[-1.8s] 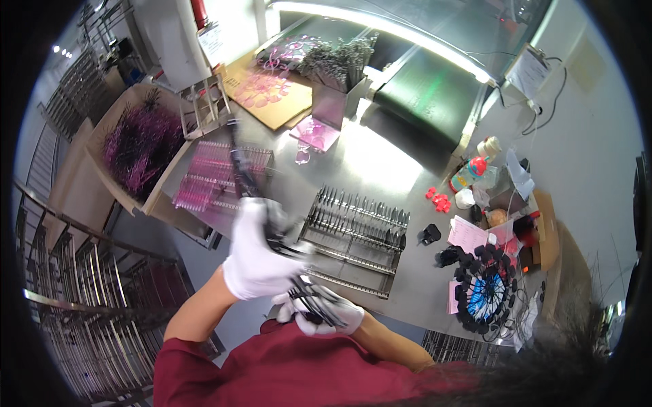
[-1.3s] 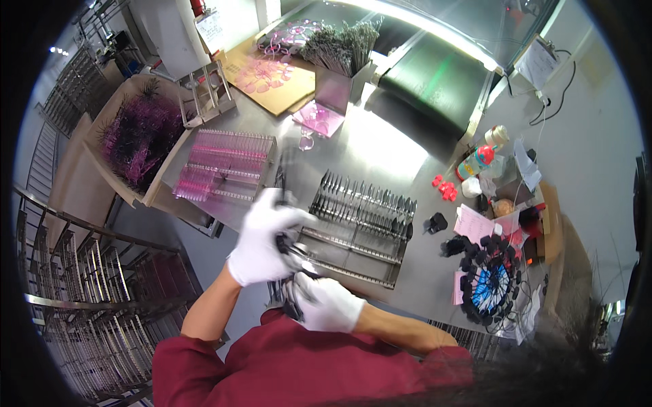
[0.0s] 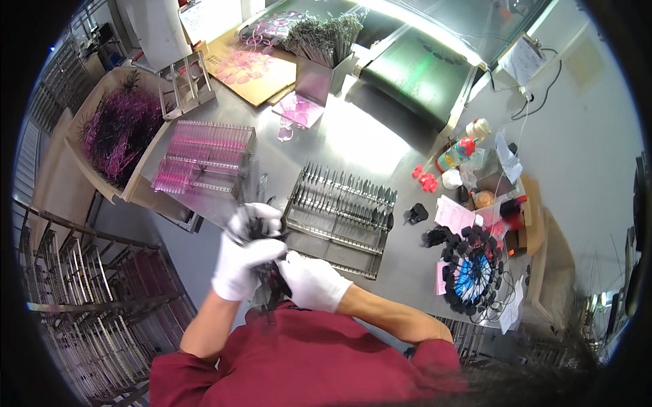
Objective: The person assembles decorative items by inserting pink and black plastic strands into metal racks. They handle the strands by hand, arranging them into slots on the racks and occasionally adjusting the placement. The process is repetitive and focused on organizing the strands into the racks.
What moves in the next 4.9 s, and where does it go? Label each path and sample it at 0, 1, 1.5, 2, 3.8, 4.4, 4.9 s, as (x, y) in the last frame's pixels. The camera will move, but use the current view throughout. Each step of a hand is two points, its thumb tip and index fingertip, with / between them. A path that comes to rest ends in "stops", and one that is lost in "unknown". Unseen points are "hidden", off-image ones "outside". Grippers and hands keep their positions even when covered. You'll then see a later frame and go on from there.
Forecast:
bundle of black plastic sprues: (255, 236) (100, 121) hidden hidden hidden hidden hidden
stack of black lenses: hidden (315, 251) (314, 274) (317, 254) (315, 234) (344, 235) (355, 239)
stack of black lenses: hidden hidden hidden (269, 230) (246, 251) (308, 216) (327, 223)
left hand: (274, 246)/(267, 214) (170, 186)/(179, 174) (300, 290)/(316, 248) (289, 252)/(298, 232) (259, 248)/(263, 246) (336, 271)/(320, 230) (309, 250)/(316, 220)
right hand: (287, 280)/(284, 264) (299, 255)/(302, 231) (290, 280)/(303, 244) (309, 258)/(309, 230) (312, 243)/(314, 217) (330, 279)/(336, 245) (354, 247)/(356, 237)

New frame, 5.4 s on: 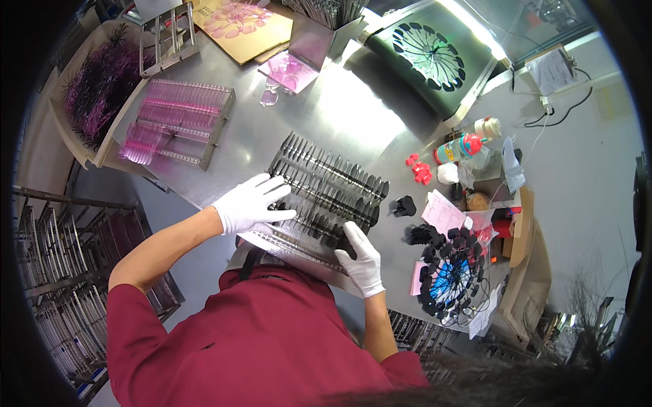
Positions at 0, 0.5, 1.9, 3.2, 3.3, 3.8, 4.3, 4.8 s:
metal rack of black lenses: (319, 207) (319, 207) (339, 246) (346, 269) (346, 268) (349, 264) (342, 260) (330, 246)
thin metal rod: hidden hidden hidden (295, 106) (291, 110) (283, 144) (327, 177) (341, 186)
left hand: (268, 234)/(294, 213) (275, 230)/(298, 206) (328, 7)/(322, 7) (282, 84)/(281, 88) (275, 82)/(275, 86) (258, 129)/(256, 129) (292, 180)/(289, 182) (317, 20)/(296, 7)
right hand: (339, 251)/(347, 223) (348, 259)/(369, 228) (298, 291)/(317, 301) (315, 319)/(329, 322) (315, 319)/(330, 323) (319, 320)/(336, 323) (316, 317)/(334, 320) (305, 308)/(322, 312)

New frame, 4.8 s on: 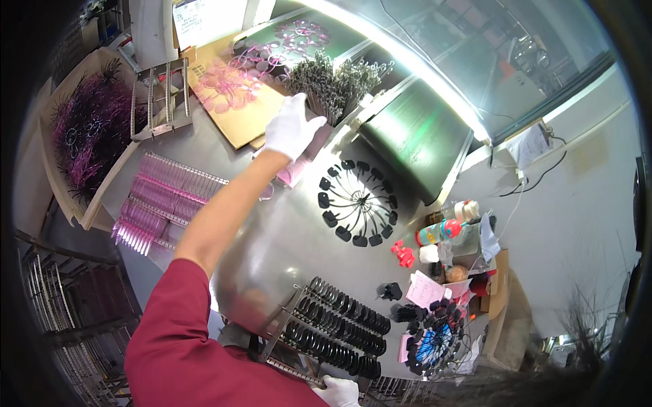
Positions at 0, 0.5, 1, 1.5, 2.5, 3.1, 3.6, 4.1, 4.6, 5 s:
metal rack of black lenses: (328, 332) (331, 328) (341, 338) (341, 339) (340, 332) (334, 325) (335, 326) (333, 315) (326, 322) (335, 325)
thin metal rod: hidden hidden (293, 253) (281, 289) (339, 319) hidden hidden hidden hidden hidden
thin metal rod: hidden hidden hidden hidden hidden hidden hidden (317, 291) (323, 295) (274, 261)
left hand: (322, 117)/(301, 97) (335, 84)/(338, 79) (286, 189)/(287, 194) (245, 238)/(244, 240) (301, 297)/(293, 305) (321, 85)/(317, 81) (290, 52)/(301, 44) (357, 354)/(375, 332) (356, 358)/(370, 338) (274, 191)/(277, 185)
right hand: (310, 385)/(325, 387) (307, 378)/(325, 380) (318, 387)/(334, 388) (318, 388)/(336, 391) (318, 385)/(333, 385) (314, 374)/(329, 377) (310, 375)/(328, 380) (310, 364)/(319, 361) (301, 368)/(315, 364) (313, 374)/(332, 381)

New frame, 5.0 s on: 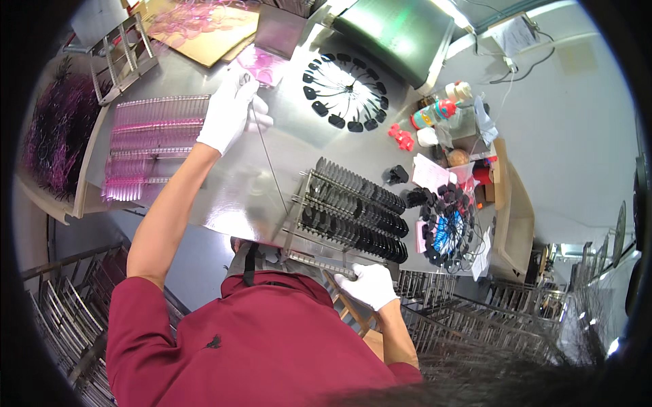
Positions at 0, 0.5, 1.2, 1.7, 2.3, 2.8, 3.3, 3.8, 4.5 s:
metal rack of black lenses: (346, 219) (349, 217) (349, 213) (348, 211) (337, 207) (308, 183) (303, 178) stops
thin metal rod: (268, 155) (249, 175) (256, 179) (252, 192) (310, 220) hidden hidden hidden hidden
wheel of black lenses: (346, 91) (346, 91) (346, 91) (346, 91) (346, 91) (346, 91) (346, 91) (351, 96) (360, 179)
left hand: (254, 80)/(256, 77) (208, 117)/(210, 121) (211, 129)/(211, 132) (193, 154)/(195, 157) (264, 204)/(262, 199) (252, 180)/(254, 180) (266, 197)/(260, 187) (257, 173)/(258, 179) (276, 145)/(272, 152)
right hand: (336, 277)/(356, 282) (346, 276)/(366, 277) (352, 272)/(376, 273) (353, 269)/(376, 270) (343, 269)/(368, 269) (309, 238)/(319, 233) (375, 155)/(377, 166) (367, 114)/(370, 112) (379, 208)/(380, 200)

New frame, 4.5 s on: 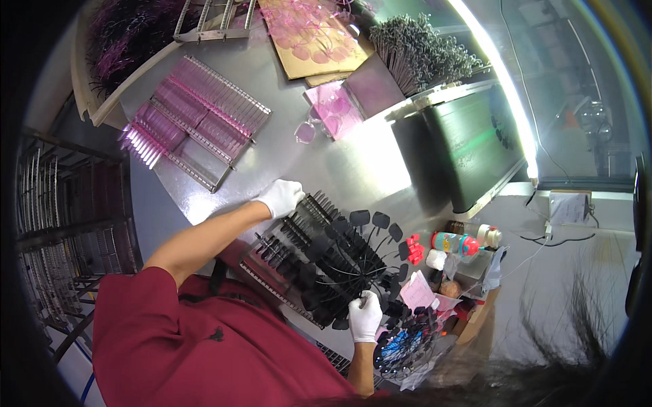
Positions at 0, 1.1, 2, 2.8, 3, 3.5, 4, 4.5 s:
wheel of pink lenses: hidden (311, 33) (321, 29) (310, 34) (282, 66) (324, 85) (332, 104) outside
wheel of pink lenses: hidden (312, 22) (308, 26) (317, 8) (314, 29) (298, 68) (341, 116) outside
left hand: (304, 194)/(296, 196) (154, 65)/(165, 68) (298, 15)/(304, 16) (315, 9)/(315, 10) (319, 21)/(322, 20) (294, 61)/(293, 59) outside (174, 5)/outside
right hand: (357, 300)/(362, 294) (330, 57)/(336, 61) (332, 64)/(336, 65) (320, 71)/(327, 76) (302, 106)/(306, 109) (322, 142)/(326, 141) (337, 153)/(331, 151) (245, 19)/(249, 16)

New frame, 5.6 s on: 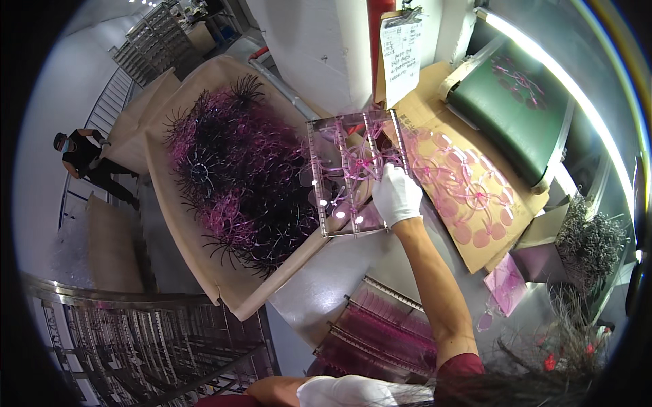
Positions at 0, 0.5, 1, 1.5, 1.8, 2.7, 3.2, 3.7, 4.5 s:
wheel of pink lenses: (351, 171) (369, 145) (353, 151) stops
wheel of pink lenses: (354, 163) (366, 137) (355, 143) stops
wheel of pink lenses: (477, 196) (477, 196) (477, 196) (474, 200) (485, 211) (241, 320) (313, 360) outside outside
wheel of pink lenses: (442, 166) (442, 166) (442, 166) (442, 166) (442, 166) (454, 187) (371, 373) outside outside
left hand: (374, 386)/(398, 385) (362, 374)/(381, 368) (369, 360)/(383, 347) (388, 328)/(397, 315) (381, 323)/(389, 315) (211, 341)/(234, 266) (362, 386)/(377, 332) outside outside
right hand: (380, 181)/(389, 175) (390, 166)/(400, 165) (448, 172)/(449, 162) (485, 204)/(485, 189) (498, 220)/(501, 205) (468, 202)/(475, 190) (401, 393)/(409, 368) outside outside

